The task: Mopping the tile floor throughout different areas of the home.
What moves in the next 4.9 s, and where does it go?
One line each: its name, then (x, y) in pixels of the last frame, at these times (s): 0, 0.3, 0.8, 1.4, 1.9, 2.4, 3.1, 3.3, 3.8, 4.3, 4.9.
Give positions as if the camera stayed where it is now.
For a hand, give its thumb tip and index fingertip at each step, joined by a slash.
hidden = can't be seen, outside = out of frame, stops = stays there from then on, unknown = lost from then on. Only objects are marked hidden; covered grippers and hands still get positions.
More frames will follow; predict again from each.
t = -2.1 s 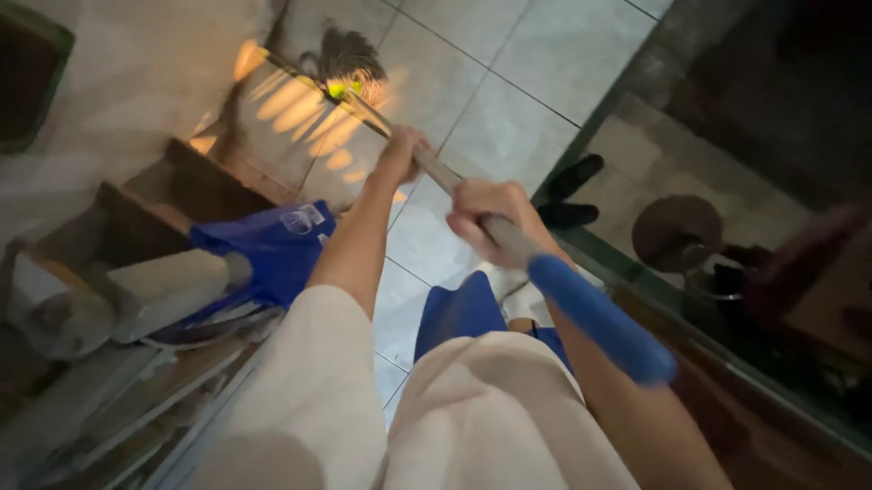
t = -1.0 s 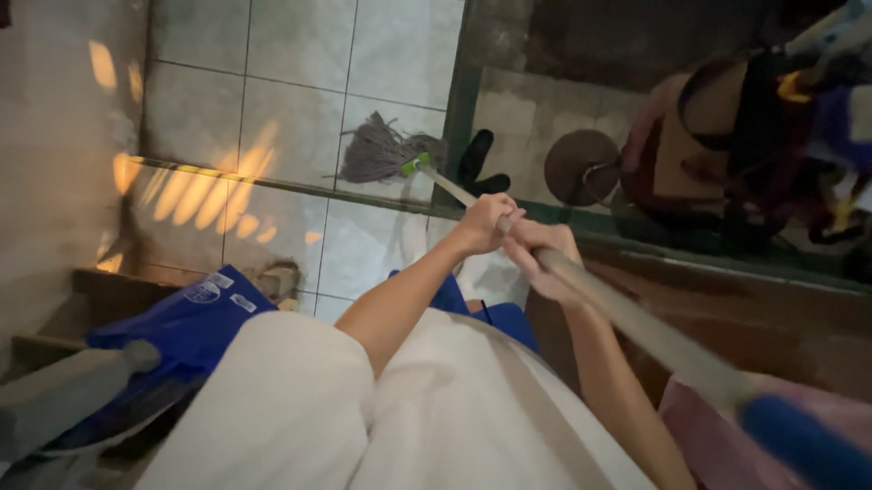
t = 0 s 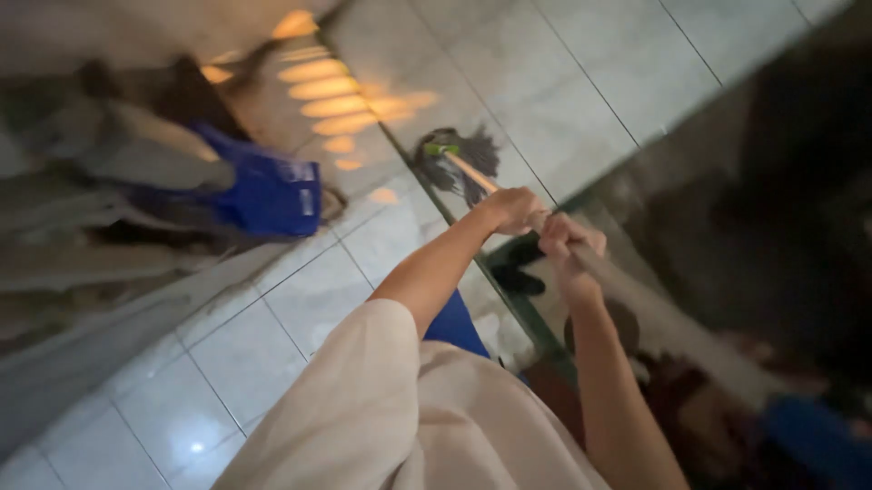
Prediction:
string mop with blue grip: (540, 223) (431, 144) (307, 105) (253, 76) (330, 65) (315, 71) (356, 84) (371, 110) (433, 124) (435, 152) (459, 165)
left hand: (528, 227)/(529, 219) (445, 134)/(431, 146) (337, 95)/(326, 110) (282, 74)/(279, 86) (346, 61)/(348, 63) (326, 82)/(321, 87) (366, 92)/(365, 90) (370, 124)/(368, 119) (428, 119)/(428, 122) (421, 159)/(419, 156) (445, 170)/(443, 166)
right hand: (547, 241)/(559, 250) (418, 171)/(437, 174) (287, 130)/(308, 122) (219, 67)/(235, 68) (304, 86)/(319, 78) (317, 55)/(325, 53) (370, 96)/(383, 91) (399, 103)/(405, 101) (456, 154)/(471, 144) (484, 158)/(497, 156) (523, 185)/(543, 182)

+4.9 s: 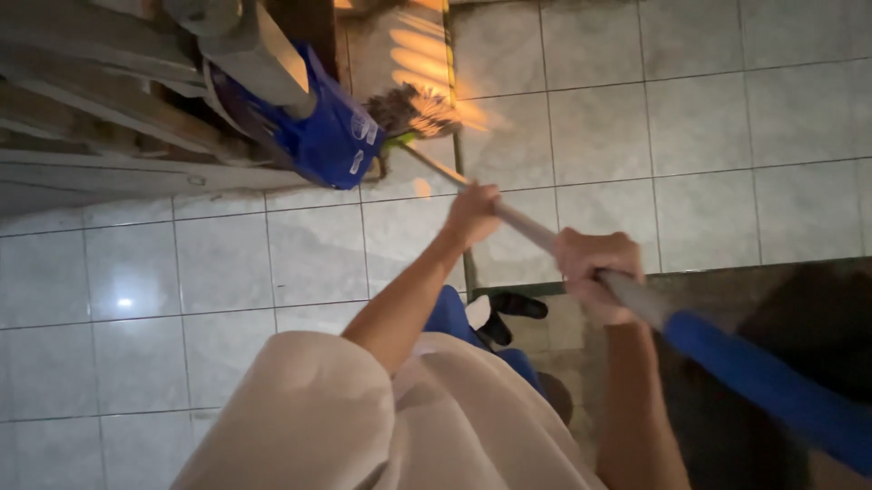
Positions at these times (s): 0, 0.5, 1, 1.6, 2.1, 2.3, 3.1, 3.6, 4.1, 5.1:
string mop with blue grip: (515, 219) (470, 209) (424, 78) (454, 26) (459, 101) (458, 181) (444, 231) (421, 78) (412, 90) (352, 340)
left hand: (496, 209)/(496, 204) (462, 203)/(460, 195) (423, 80)/(421, 83) (454, 40)/(453, 37) (451, 109)/(453, 104) (450, 179)/(449, 168) (454, 200)/(451, 200) (438, 84)/(430, 82) (433, 97)/(425, 92) (392, 289)/(387, 286)
right hand: (565, 281)/(583, 288) (508, 272)/(519, 270) (444, 98)/(455, 89) (457, 34)/(471, 29) (489, 121)/(508, 116) (492, 228)/(507, 228) (433, 315)/(444, 312) (406, 103)/(418, 97) (387, 111)/(406, 114) (278, 458)/(294, 472)

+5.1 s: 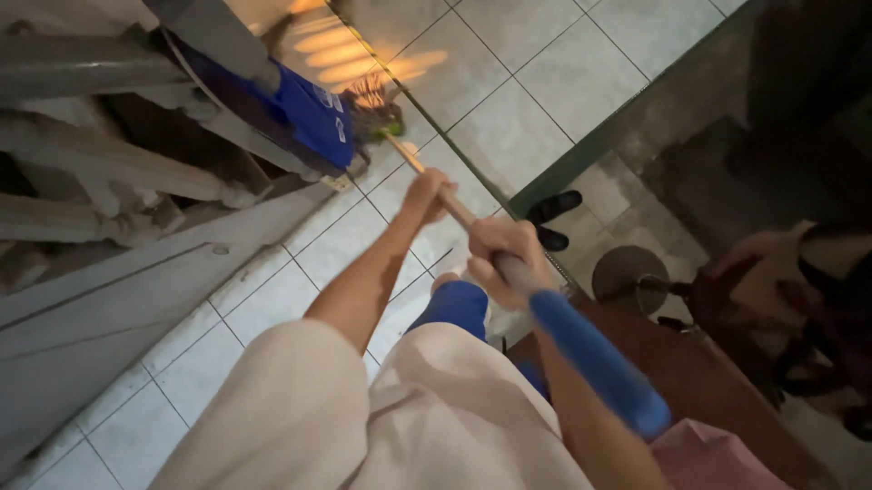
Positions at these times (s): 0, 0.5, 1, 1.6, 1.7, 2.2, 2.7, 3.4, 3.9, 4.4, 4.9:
string mop with blue grip: (455, 208) (435, 208) (378, 232) (219, 180) (214, 185) (266, 300) (289, 393) (145, 245) (197, 356) (290, 438) (278, 468)
left hand: (454, 187)/(447, 190) (440, 185)/(433, 175) (410, 209)/(398, 210) (174, 216)/(170, 222) (142, 214)/(141, 226) (174, 350)/(169, 355) outside outside outside outside outside
right hand: (472, 263)/(494, 263) (433, 265)/(447, 264) (343, 298)/(359, 305) (262, 184)/(267, 129) (254, 192)/(253, 170) (299, 271)/(317, 285) (365, 334)/(371, 349) (232, 202)/(245, 213) (285, 305)/(291, 319) (369, 354)/(374, 360) (361, 376)/(363, 383)

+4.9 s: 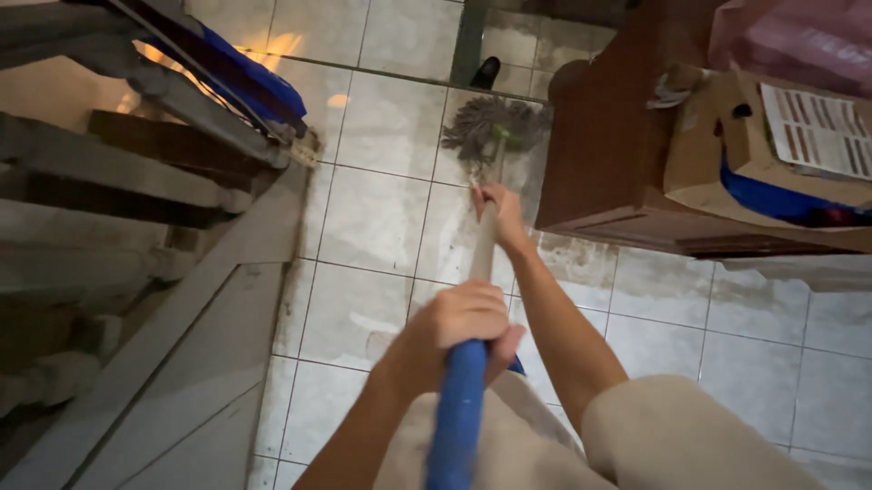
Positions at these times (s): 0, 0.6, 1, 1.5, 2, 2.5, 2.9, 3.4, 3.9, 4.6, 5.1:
string mop with blue grip: (486, 231) (456, 217) (426, 194) (346, 200) (434, 251) (317, 287) (314, 306) (406, 351) (248, 388) (431, 297) (449, 211)
left hand: (517, 330)/(479, 346) (444, 266)/(413, 290) (429, 248)/(408, 273) (348, 263)/(329, 286) (410, 338)/(378, 360) (306, 388)/(280, 431) (228, 438)/(206, 477) outside outside (403, 414)/(384, 434) (420, 258)/(377, 267)
right hand: (475, 189)/(480, 198) (455, 182)/(464, 198) (421, 158)/(434, 169) (339, 177)/(351, 180) (433, 214)/(444, 228) (315, 240)/(332, 244) (330, 262)/(340, 260) (418, 294)/(424, 298) (272, 325)/(275, 322) (438, 245)/(448, 249) (458, 194)/(458, 217)

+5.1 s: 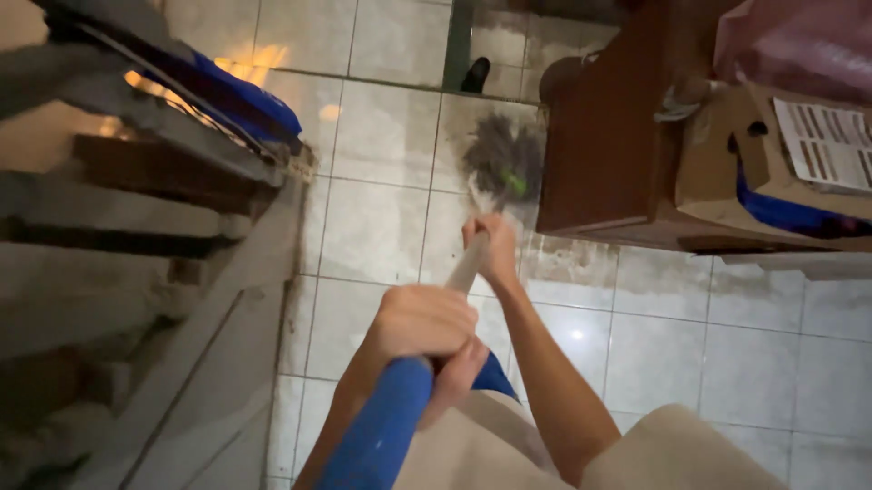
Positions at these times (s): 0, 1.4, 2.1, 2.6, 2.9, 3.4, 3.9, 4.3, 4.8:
string mop with blue grip: (473, 256) (337, 298) (449, 256) (372, 318) (364, 387) (512, 479) (446, 439) outside outside
left hand: (472, 345)/(429, 359) (328, 404)/(316, 441) (445, 345)/(444, 362) (378, 457)/(380, 476) outside outside outside outside outside
right hand: (470, 224)/(471, 246) (333, 255)/(340, 252) (443, 215)/(449, 218) (360, 269)/(367, 267) (346, 333)/(355, 327) (491, 401)/(495, 392) (469, 428)/(463, 418) outside outside

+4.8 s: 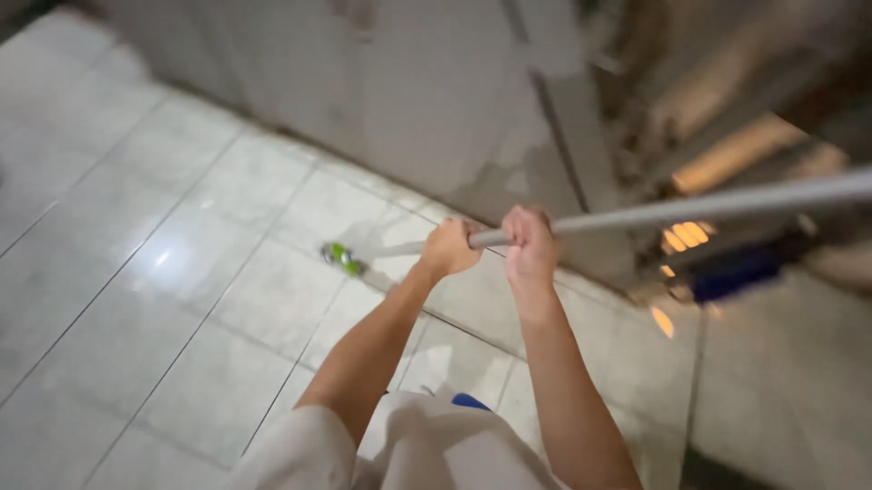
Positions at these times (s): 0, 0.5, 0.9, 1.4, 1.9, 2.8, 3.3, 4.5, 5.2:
string mop with blue grip: (507, 237) (210, 134) (10, 33) outside outside outside outside outside outside
left hand: (476, 242)/(488, 231) (208, 135)/(208, 148) (32, 39)/(41, 61) outside outside outside outside outside outside
right hand: (521, 207)/(532, 232) (177, 110)/(195, 129) outside outside outside outside outside outside outside

